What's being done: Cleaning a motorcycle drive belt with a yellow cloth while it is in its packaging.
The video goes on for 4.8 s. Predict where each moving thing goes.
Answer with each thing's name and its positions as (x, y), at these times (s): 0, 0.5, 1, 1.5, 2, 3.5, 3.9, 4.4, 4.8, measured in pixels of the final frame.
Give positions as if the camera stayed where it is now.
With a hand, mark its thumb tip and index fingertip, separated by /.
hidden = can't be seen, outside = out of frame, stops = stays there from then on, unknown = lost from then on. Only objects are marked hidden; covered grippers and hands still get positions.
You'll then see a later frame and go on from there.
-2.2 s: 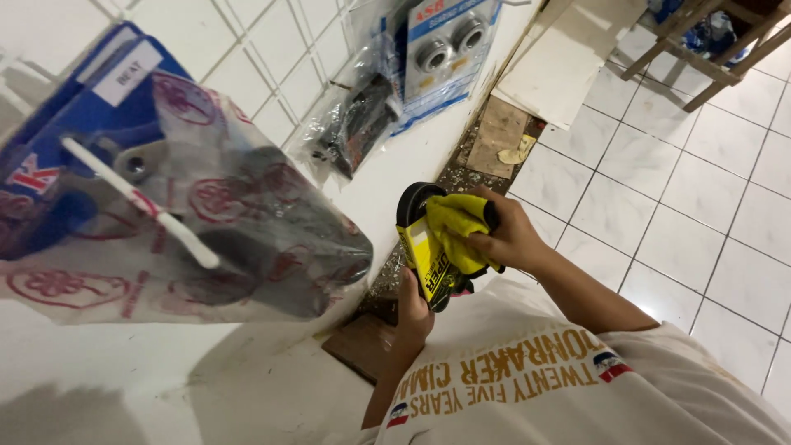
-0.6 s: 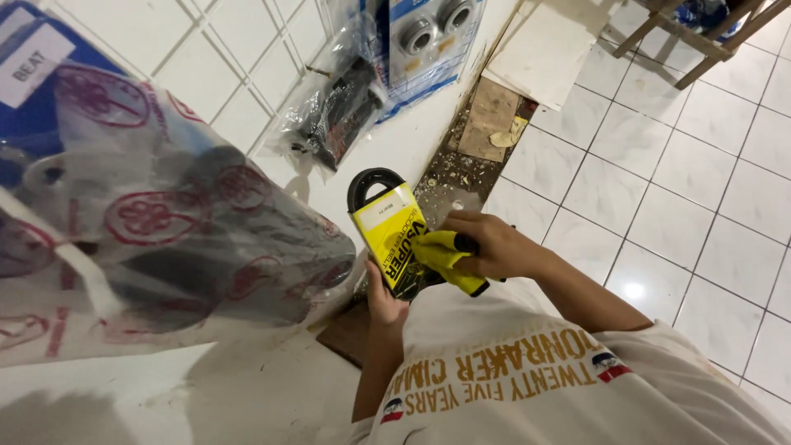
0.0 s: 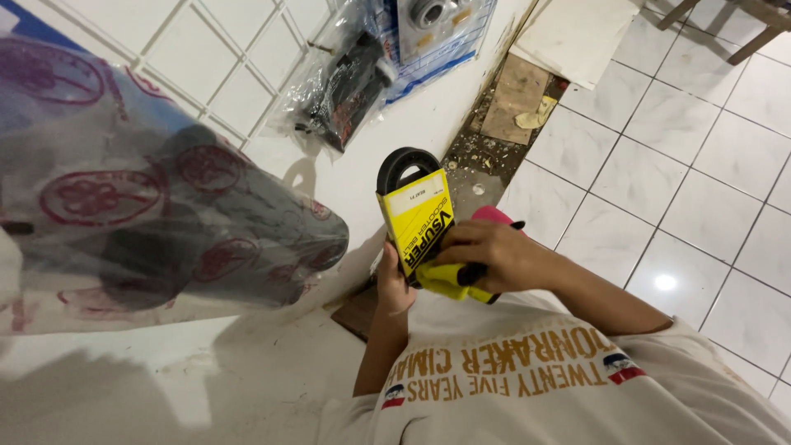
drive belt in yellow sleeve: (418, 218) (427, 215) (432, 217) (438, 219) (449, 235) (444, 226) stops
yellow cloth with black trim: (455, 278) (451, 274) (451, 252) (458, 237) (481, 216) (472, 214) (479, 222) (501, 194) (499, 193)
left hand: (384, 245)/(411, 218) (392, 243)/(423, 221) (404, 248)/(427, 225) (412, 252)/(435, 229) (421, 253)/(440, 226) (422, 246)/(439, 219) (428, 248)/(439, 219) (423, 255)/(439, 226) (423, 253)/(438, 226)
right hand: (468, 281)/(435, 261) (462, 272)/(434, 249) (452, 261)/(436, 226) (467, 242)/(456, 197) (481, 218)/(477, 185) (471, 234)/(457, 203) (482, 244)/(460, 205) (504, 198)/(495, 156) (507, 203)/(498, 157)

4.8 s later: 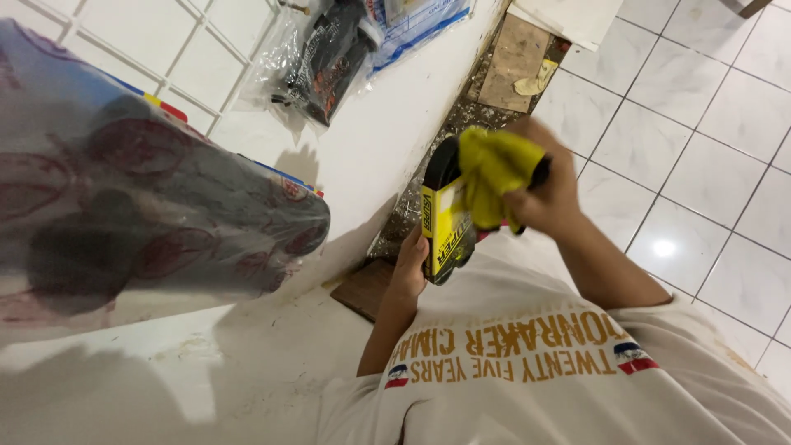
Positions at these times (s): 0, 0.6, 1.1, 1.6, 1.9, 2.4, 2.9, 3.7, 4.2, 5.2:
drive belt in yellow sleeve: (446, 213) (453, 207) (454, 213) (448, 217) (453, 193) (445, 192) (438, 190) (446, 187) (456, 207) (445, 203)
yellow cloth with black trim: (498, 172) (475, 210) (499, 174) (499, 177) (445, 277) (510, 294) (598, 318) (460, 227) (490, 177) (477, 182)
left hand: (422, 238)/(439, 210) (432, 235)/(448, 211) (432, 239)/(448, 213) (420, 237)/(447, 214) (415, 226)/(446, 214) (404, 220)/(438, 194) (404, 218)/(430, 192) (417, 231)/(440, 203) (434, 235)/(448, 204) (424, 231)/(439, 204)
right hand: (507, 182)/(496, 133) (475, 232)/(460, 193) (491, 209)/(486, 175) (503, 197)/(494, 145) (456, 274)/(428, 242) unknown

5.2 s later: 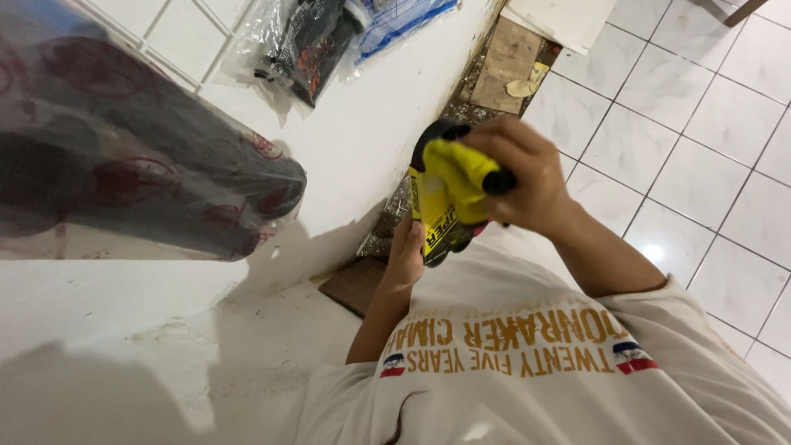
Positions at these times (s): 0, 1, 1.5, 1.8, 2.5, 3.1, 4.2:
drive belt in yellow sleeve: (436, 198) (428, 189) (427, 185) (424, 186) (434, 186) (438, 178) (431, 183)
yellow cloth with black trim: (465, 174) (489, 159) (444, 215) (457, 237) (490, 163) (456, 198) (455, 228)
left hand: (415, 225)/(431, 199) (392, 208)/(428, 187) (395, 216)/(430, 197) (391, 213)/(433, 203) (395, 206)/(431, 191) stops
right hand: (468, 190)/(464, 148) (487, 174)/(479, 123) (470, 237)/(440, 208) (475, 234)/(452, 209) (483, 195)/(478, 160) (465, 200)/(458, 161) (468, 237)/(448, 208)

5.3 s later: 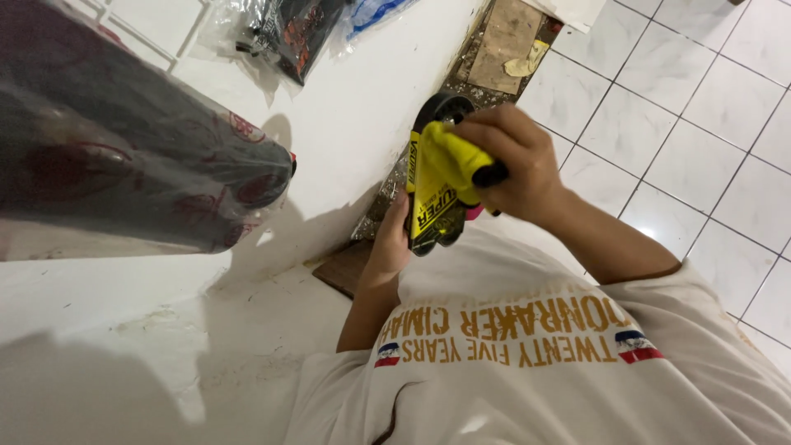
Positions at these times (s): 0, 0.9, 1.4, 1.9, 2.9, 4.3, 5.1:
drive belt in yellow sleeve: (433, 178) (424, 163) (443, 165) (436, 178) (432, 181) (434, 186) (426, 181)
yellow cloth with black trim: (457, 161) (435, 255) (443, 213) (482, 132) (485, 132) (490, 145) (491, 138)
left hand: (399, 194)/(428, 181) (386, 182)/(422, 161) (407, 197)/(428, 178) (409, 200)/(424, 176) (402, 198)/(425, 181) (406, 206)/(422, 180) (390, 204)/(415, 179)
right hand: (455, 183)/(448, 144) (465, 259)/(422, 228) (451, 218)/(437, 181) (482, 142)/(479, 107) (488, 142)/(481, 93) (485, 160)/(481, 112) (497, 147)/(488, 101)

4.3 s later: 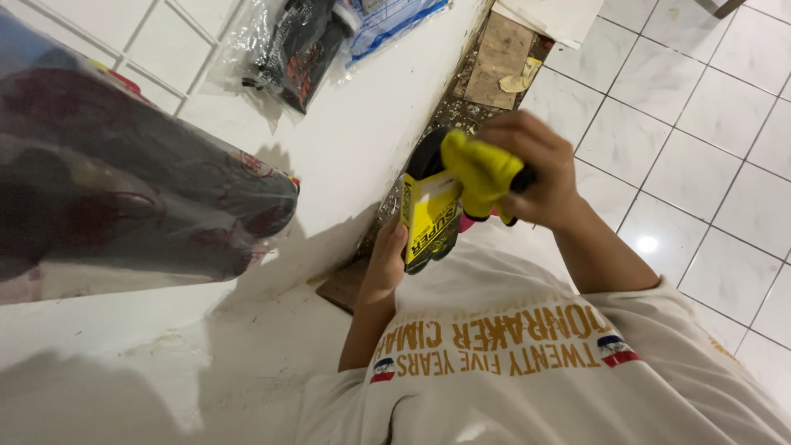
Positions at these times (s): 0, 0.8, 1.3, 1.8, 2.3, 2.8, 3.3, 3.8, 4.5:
yellow cloth with black trim: (483, 172) (484, 164) (459, 173) (482, 161) (476, 152) (465, 165) (471, 147) (479, 172) (473, 163)
left hand: (404, 227)/(419, 201) (388, 226)/(412, 200) (401, 222)/(413, 194) (385, 227)/(407, 200) (396, 224)/(407, 193) (405, 221)/(416, 194) (402, 222)/(411, 192) (390, 227)/(411, 199) (403, 225)/(412, 192)
right hand: (479, 186)/(474, 142) (490, 173)/(480, 129) (451, 181)/(441, 155) (494, 164)/(472, 126) (476, 153)/(464, 127) (453, 171)/(446, 148) (460, 152)/(456, 126) (491, 172)/(470, 134) (455, 175)/(455, 152)

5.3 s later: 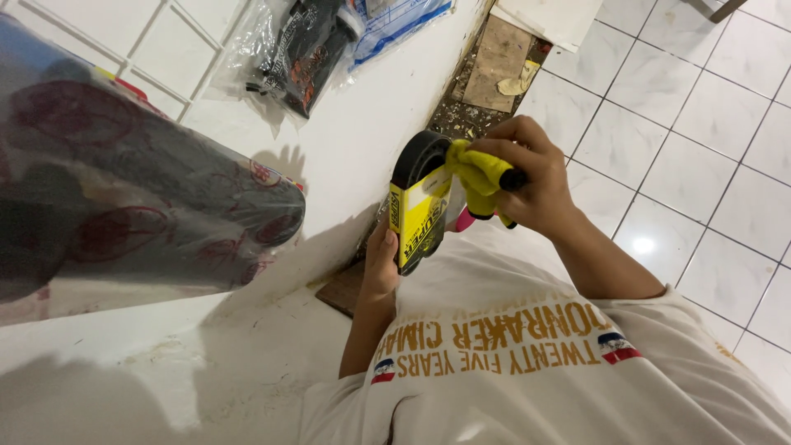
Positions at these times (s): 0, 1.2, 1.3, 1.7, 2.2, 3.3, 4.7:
drive belt in yellow sleeve: (420, 204) (418, 205) (422, 203) (425, 203) (427, 203) (460, 221) (467, 228)
yellow cloth with black trim: (482, 177) (482, 179) (484, 170) (459, 195) (501, 138) (523, 186) (511, 174)
left hand: (390, 231)/(409, 202) (389, 233)/(402, 197) (396, 233)/(406, 195) (406, 226)/(415, 193) (385, 225)/(418, 206) (461, 257)/(427, 196) (464, 269)/(458, 218)
right hand: (489, 176)/(476, 146) (489, 177)/(475, 145) (488, 167)/(475, 137) (445, 219)/(435, 191) (498, 138)/(494, 105) (530, 197)/(500, 154) (509, 184)/(484, 154)

